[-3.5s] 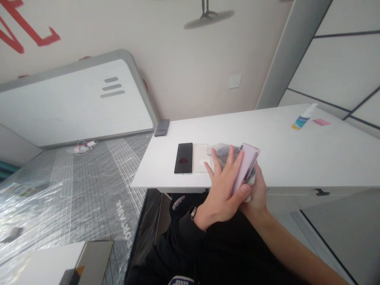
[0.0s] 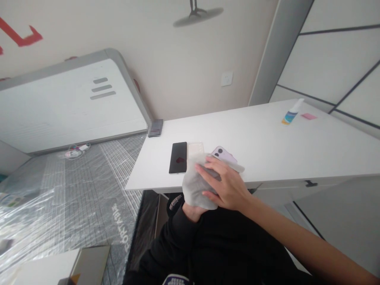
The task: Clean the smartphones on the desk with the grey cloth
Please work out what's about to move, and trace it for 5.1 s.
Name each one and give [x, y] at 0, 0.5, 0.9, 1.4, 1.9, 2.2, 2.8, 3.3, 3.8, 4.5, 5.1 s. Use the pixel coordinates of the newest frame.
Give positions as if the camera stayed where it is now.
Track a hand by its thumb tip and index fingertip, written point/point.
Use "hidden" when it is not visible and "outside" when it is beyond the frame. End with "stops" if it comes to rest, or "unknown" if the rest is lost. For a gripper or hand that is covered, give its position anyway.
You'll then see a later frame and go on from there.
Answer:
lilac smartphone: [217, 163] [205, 176] [207, 178] [211, 181] [200, 169] [208, 173] [233, 164] [236, 162] [227, 166] [216, 163] [214, 163]
grey cleaning cloth: [201, 180] [211, 176] [216, 176] [219, 180] [243, 137] [256, 142] stops
clear phone case: [195, 150] [195, 150] [195, 150] [195, 150] [195, 150] [195, 150] [195, 154] [207, 159] [210, 162] [217, 169] [216, 170]
left hand: [202, 173]/[209, 163] [201, 170]/[210, 164] [207, 169]/[218, 163] [208, 169]/[221, 167] [186, 161]/[201, 156] [200, 164]/[210, 160] [206, 169]/[207, 158] [214, 177]/[218, 172] [220, 186]/[222, 186] [223, 191]/[222, 186] [221, 190]/[222, 186]
right hand: [202, 192]/[196, 165] [218, 184]/[209, 162] [224, 186]/[214, 164] [231, 180]/[224, 175] [243, 132]/[246, 131] [202, 208]/[191, 180] [226, 180]/[243, 155] [234, 172]/[254, 154] [221, 176]/[243, 161] [214, 171]/[218, 160] [215, 171]/[215, 160]

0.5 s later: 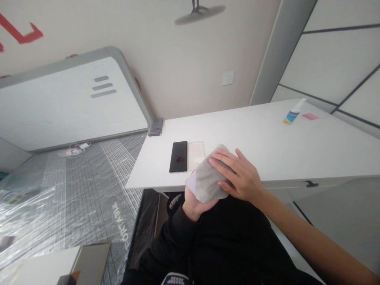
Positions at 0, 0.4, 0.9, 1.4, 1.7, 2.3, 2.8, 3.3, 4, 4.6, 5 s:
lilac smartphone: [205, 176] [206, 177] [210, 181] [200, 169] [208, 172] [233, 164] [236, 161] [227, 166] [216, 162] [214, 163] [212, 164]
grey cleaning cloth: [211, 176] [216, 176] [219, 180] [243, 137] [257, 142] stops
clear phone case: [197, 155] [197, 155] [197, 155] [197, 155] [197, 155] [195, 154] [207, 158] [210, 161] [217, 169] [216, 169] [213, 170]
left hand: [201, 169]/[210, 163] [207, 169]/[218, 163] [208, 168]/[221, 166] [186, 160]/[201, 156] [200, 163]/[210, 160] [206, 168]/[207, 158] [214, 176]/[218, 171] [220, 186]/[222, 186] [223, 191]/[222, 185] [220, 190]/[222, 186] [214, 188]/[218, 185]
right hand: [218, 184]/[209, 161] [224, 186]/[214, 164] [231, 179]/[224, 175] [243, 132]/[246, 131] [202, 208]/[191, 180] [226, 180]/[243, 155] [234, 172]/[254, 154] [221, 176]/[243, 161] [214, 171]/[218, 160] [215, 171]/[215, 160] [213, 178]/[217, 161]

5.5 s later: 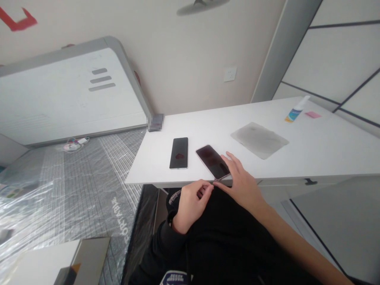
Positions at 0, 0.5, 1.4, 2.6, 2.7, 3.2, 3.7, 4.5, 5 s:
lilac smartphone: [213, 162] [214, 169] [217, 171] [206, 159] stops
grey cleaning cloth: [259, 139] [259, 139] [259, 139] [250, 137] [256, 138] [233, 146] [207, 166] [195, 148] [197, 147]
left hand: [211, 185]/[213, 191] [208, 181]/[212, 195] [212, 185]/[208, 202] [195, 169]/[192, 154] [202, 174]/[200, 154] [204, 175]/[197, 148] [202, 173]/[192, 146] stops
right hand: [213, 179]/[219, 155] [229, 189]/[233, 186] [222, 186]/[229, 197] [247, 137]/[245, 130] [246, 136]/[242, 131] [229, 145]/[224, 142] [203, 171]/[194, 158] [194, 152]/[193, 139] [196, 151]/[193, 139]

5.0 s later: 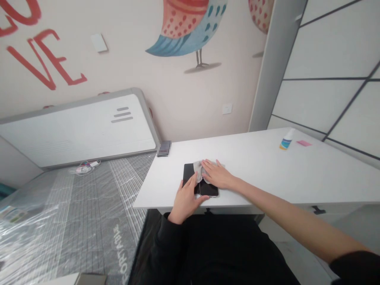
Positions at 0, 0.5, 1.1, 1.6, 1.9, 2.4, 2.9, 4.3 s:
grey cleaning cloth: [203, 171] [225, 178] [233, 183] [231, 201] [229, 197] [236, 190] [246, 172] [242, 175]
small spray bottle: [287, 140] [287, 140] [287, 140] [287, 140] [287, 140] [287, 140] [287, 140] [280, 140]
left hand: [207, 196]/[198, 170] [202, 191]/[199, 177] [204, 190]/[204, 177] [216, 188]/[219, 189] [215, 174]/[212, 186] [223, 165]/[214, 177] [241, 181]/[237, 179] [204, 165]/[203, 158]
right hand: [202, 174]/[199, 163] [225, 166]/[215, 173] [226, 171]/[223, 175] [222, 181]/[221, 191] [228, 184]/[228, 183] [242, 171]/[236, 171] [262, 186]/[253, 180] [275, 128]/[265, 130]

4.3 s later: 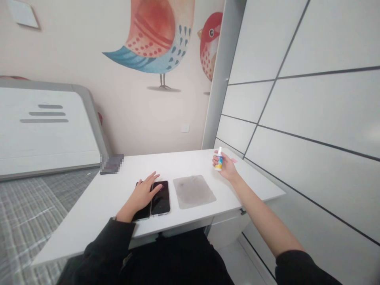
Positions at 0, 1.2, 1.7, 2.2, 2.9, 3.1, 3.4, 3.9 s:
grey cleaning cloth: [194, 191] [194, 191] [194, 191] [194, 191] [196, 191] [197, 187] [161, 214] [157, 221]
white smartphone with black screen: [142, 203] [142, 203] [142, 203] [142, 203] [139, 196] [130, 199] [154, 200] [147, 216]
small spray bottle: [219, 160] [206, 184] [228, 160] [233, 163] stops
left hand: [159, 185]/[159, 177] [158, 185]/[158, 176] [155, 185]/[156, 177] [138, 193]/[131, 185] [139, 203]/[129, 188] [134, 196]/[131, 186] [147, 197]/[156, 191] [155, 206]/[162, 188]
right hand: [216, 151]/[211, 152] [202, 188]/[196, 181] [219, 159]/[220, 156] [225, 166]/[236, 159] [197, 177]/[202, 181] [200, 171]/[195, 179] [161, 202]/[154, 202] [145, 218]/[140, 193]

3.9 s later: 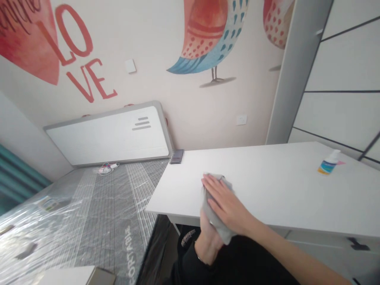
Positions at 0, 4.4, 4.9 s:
grey cleaning cloth: [218, 207] [207, 194] [211, 186]
white smartphone with black screen: [216, 198] [207, 172] [210, 182]
left hand: [214, 194]/[219, 180] [201, 181]/[205, 167] [205, 175]/[215, 163]
right hand: [206, 202]/[201, 180] [203, 193]/[205, 168] [208, 182]/[208, 161]

